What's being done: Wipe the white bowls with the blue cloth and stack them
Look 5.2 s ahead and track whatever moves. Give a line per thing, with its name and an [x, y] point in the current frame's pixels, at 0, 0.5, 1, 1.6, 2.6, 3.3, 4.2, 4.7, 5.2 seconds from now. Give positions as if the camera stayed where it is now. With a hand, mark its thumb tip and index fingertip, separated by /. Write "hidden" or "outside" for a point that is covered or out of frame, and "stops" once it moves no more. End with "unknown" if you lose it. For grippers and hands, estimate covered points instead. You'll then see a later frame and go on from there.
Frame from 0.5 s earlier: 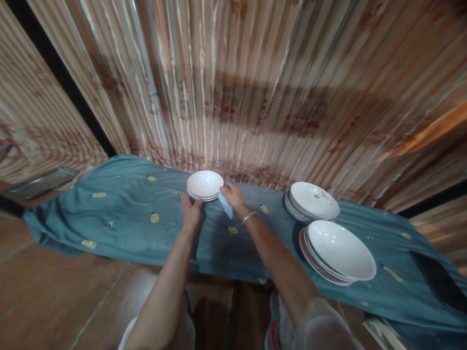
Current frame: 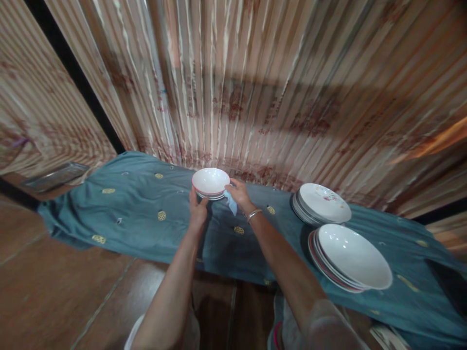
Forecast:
white bowl with pink rim: [211, 181] [237, 205] [255, 235] [251, 231] [262, 226] [261, 227] [264, 229] stops
light blue cloth: [231, 202] [246, 230] [267, 268] [249, 220] [253, 208] [243, 218] [255, 239] [263, 222] [260, 212]

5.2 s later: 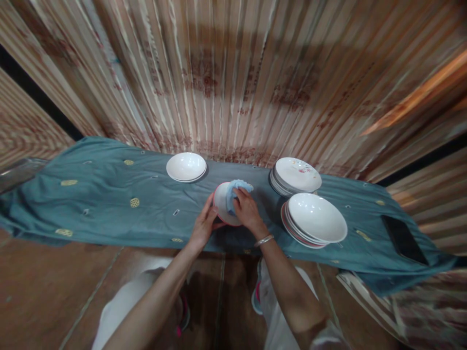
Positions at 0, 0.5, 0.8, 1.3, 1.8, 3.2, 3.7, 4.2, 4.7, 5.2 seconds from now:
light blue cloth: [236, 191] [226, 189] [219, 196] [220, 208] [224, 213] [220, 199] [222, 212] [230, 213] [238, 199] [235, 190]
right hand: [235, 200]/[231, 189] [222, 200]/[219, 188] [220, 203]/[213, 195] [222, 207]/[214, 207] [227, 214]/[219, 217] [221, 208]/[214, 200] [224, 215]/[218, 215] [233, 217]/[228, 221] [240, 209]/[235, 210] [235, 203]/[229, 192]

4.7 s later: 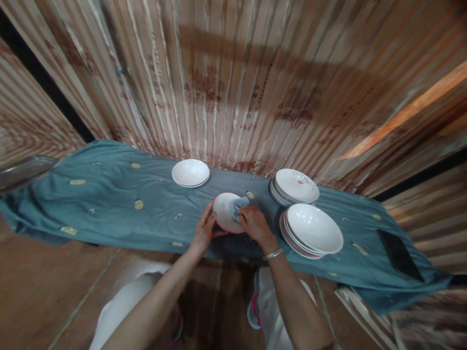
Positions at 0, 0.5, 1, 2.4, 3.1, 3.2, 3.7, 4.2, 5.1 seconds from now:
white bowl with pink rim: [231, 212] [234, 215] [237, 217] stops
light blue cloth: [239, 206] [237, 197] [226, 197] hidden [238, 208] [238, 205] [231, 202] [224, 204] [244, 210]
right hand: [241, 216]/[236, 217] [236, 210]/[231, 199] [226, 213]/[220, 202] unknown

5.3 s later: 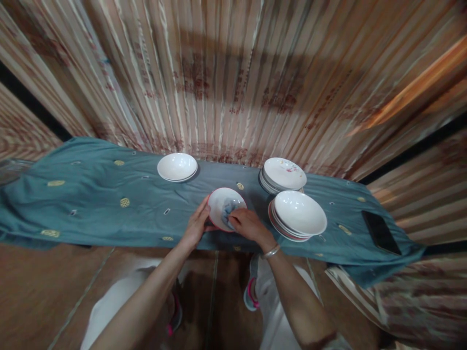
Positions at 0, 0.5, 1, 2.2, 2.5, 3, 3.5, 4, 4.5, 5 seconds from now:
light blue cloth: [228, 213] [216, 218] [218, 191] [218, 217] [215, 214] [221, 195] [235, 194] [242, 204] [236, 218] [231, 197]
right hand: [231, 217]/[230, 224] [218, 220]/[209, 217] [216, 210]/[210, 197] [222, 224]/[216, 226] [218, 219]/[209, 215] [216, 208]/[214, 195] [232, 203]/[231, 190] [242, 217]/[238, 214] [238, 224]/[233, 226] [229, 204]/[227, 193]

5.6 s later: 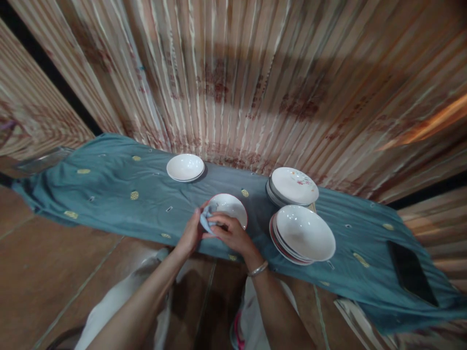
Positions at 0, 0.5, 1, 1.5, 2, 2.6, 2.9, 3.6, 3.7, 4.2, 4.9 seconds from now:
light blue cloth: [207, 218] [232, 217] [227, 205] [217, 220] [228, 228] [245, 203] [238, 199] [216, 223] [218, 226] [240, 207] [242, 209]
left hand: [201, 207]/[211, 203] [214, 213]/[211, 202] stops
right hand: [212, 227]/[204, 224] [233, 228]/[228, 233] [223, 219]/[218, 209] [217, 226]/[210, 222] [232, 235]/[225, 235] [244, 214]/[238, 208] [235, 209]/[233, 198] [218, 225]/[211, 226] [221, 228]/[216, 233] [236, 225]/[232, 220] [239, 226]/[235, 223]

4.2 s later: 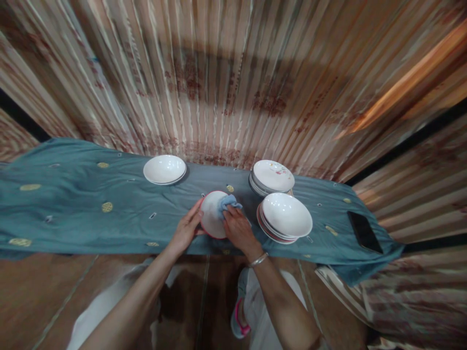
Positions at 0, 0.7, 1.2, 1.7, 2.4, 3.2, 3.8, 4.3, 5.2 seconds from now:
light blue cloth: [227, 203] [229, 205] [213, 223] [208, 205] [229, 194] [216, 220] [208, 209] [220, 202] [221, 240]
right hand: [225, 220]/[220, 217] [228, 221]/[224, 220] [216, 231]/[209, 234] [201, 223]/[196, 207] [225, 211]/[222, 200] [219, 229]/[215, 236] [205, 222]/[198, 213] [218, 217]/[211, 207] [212, 238]/[210, 236]

